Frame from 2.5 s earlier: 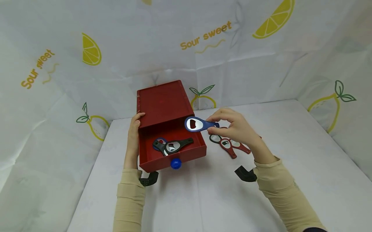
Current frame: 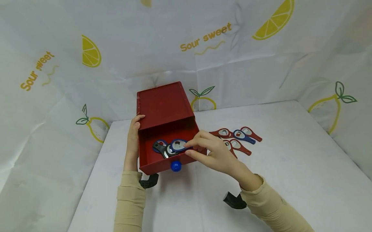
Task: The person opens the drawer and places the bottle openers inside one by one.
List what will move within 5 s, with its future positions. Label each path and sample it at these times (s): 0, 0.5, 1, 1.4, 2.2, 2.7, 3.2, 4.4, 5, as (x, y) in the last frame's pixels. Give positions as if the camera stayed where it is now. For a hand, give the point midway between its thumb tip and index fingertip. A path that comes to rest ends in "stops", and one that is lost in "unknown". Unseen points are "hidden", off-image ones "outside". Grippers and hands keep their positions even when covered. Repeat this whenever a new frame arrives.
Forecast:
blue bottle opener: (184, 144) (184, 144) (184, 144) (184, 144) (181, 131) hidden hidden hidden hidden
red top drawer with blue knob: (173, 157) (173, 157) (173, 158) (173, 158) (169, 143) (167, 131) stops
left hand: (145, 118) (146, 118) (146, 119) (146, 118) (147, 119) (147, 119) (147, 119) (152, 122) (150, 122)
right hand: (191, 152) (187, 170) (183, 171) (181, 170) (175, 150) (174, 136) (173, 134) (179, 146) (178, 144)

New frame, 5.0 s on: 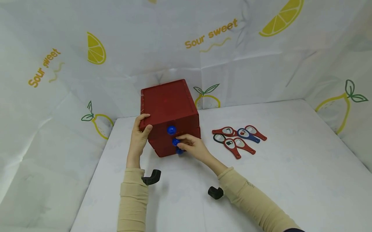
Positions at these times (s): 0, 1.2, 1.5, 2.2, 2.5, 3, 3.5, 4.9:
red middle drawer with blue knob: (174, 140) (176, 145) (176, 147) (178, 154) (180, 158) (181, 165) stops
right hand: (182, 142) (184, 148) (185, 152) (188, 163) (189, 169) (191, 180) (191, 182) (228, 150)

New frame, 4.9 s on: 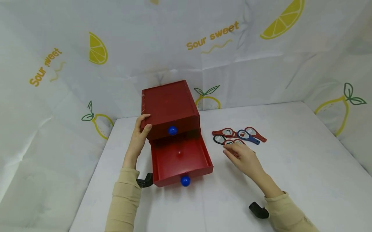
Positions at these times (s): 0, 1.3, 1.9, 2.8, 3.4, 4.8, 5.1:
red bottle opener: (230, 144) (233, 150) (225, 140) (181, 154) (173, 167) (173, 170) (174, 171)
right hand: (229, 151) (244, 155) (237, 146) (194, 156) (181, 167) (182, 168) (180, 164)

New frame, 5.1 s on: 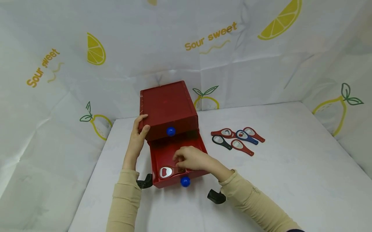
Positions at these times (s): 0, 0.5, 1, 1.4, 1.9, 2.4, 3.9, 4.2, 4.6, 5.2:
red bottle opener: (241, 147) (241, 147) (241, 147) (241, 147) (242, 147) (242, 148) (233, 138) (221, 141) (204, 146) (190, 153)
right hand: (179, 165) (185, 155) (215, 145) (234, 146) (248, 150) (252, 153) (245, 145) (233, 148) (218, 151) (201, 155)

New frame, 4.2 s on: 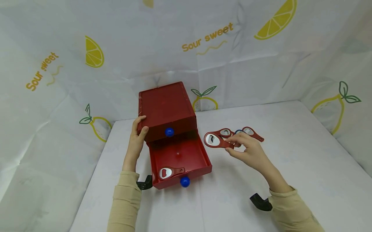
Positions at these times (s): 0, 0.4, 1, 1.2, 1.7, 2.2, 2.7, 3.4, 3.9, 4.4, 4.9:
red bottle opener: (219, 141) (202, 146) (189, 154) (189, 156) (189, 160) (189, 161) (189, 163) stops
right hand: (232, 148) (216, 151) (200, 155) (199, 156) (199, 159) (199, 161) (197, 160) (206, 143) (224, 144) (229, 149) (231, 149)

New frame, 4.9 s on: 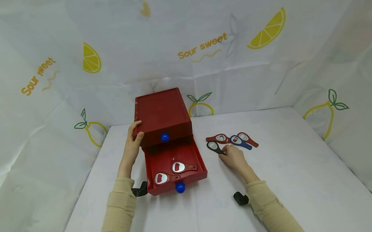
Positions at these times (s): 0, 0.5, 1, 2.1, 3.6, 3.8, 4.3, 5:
black bottle opener: (217, 148) (218, 149) (219, 147) (195, 145) (164, 163) stops
right hand: (226, 154) (230, 154) (231, 152) (208, 150) (175, 163) (173, 163) stops

